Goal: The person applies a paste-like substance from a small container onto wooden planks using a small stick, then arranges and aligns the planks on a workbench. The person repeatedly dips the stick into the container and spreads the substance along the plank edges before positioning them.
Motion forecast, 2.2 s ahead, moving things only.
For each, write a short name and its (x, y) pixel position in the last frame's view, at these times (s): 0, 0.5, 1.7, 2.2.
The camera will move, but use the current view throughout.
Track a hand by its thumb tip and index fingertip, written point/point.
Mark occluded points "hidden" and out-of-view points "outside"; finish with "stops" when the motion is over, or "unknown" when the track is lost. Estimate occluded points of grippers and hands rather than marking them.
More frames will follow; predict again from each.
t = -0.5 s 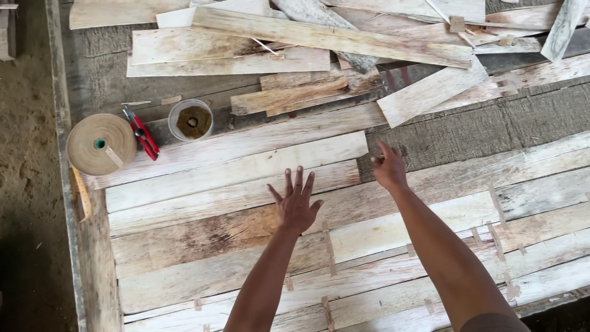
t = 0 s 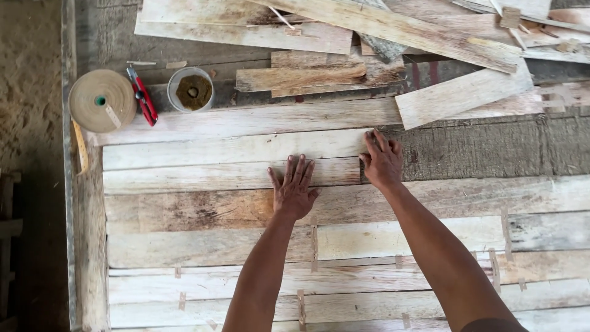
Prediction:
left hand: (320, 189)/(312, 163) (321, 190)/(313, 162) (265, 188)/(260, 160) (154, 208)/(136, 190)
right hand: (362, 152)/(367, 133) (358, 153)/(365, 135) (330, 179)/(326, 156) (235, 200)/(236, 174)

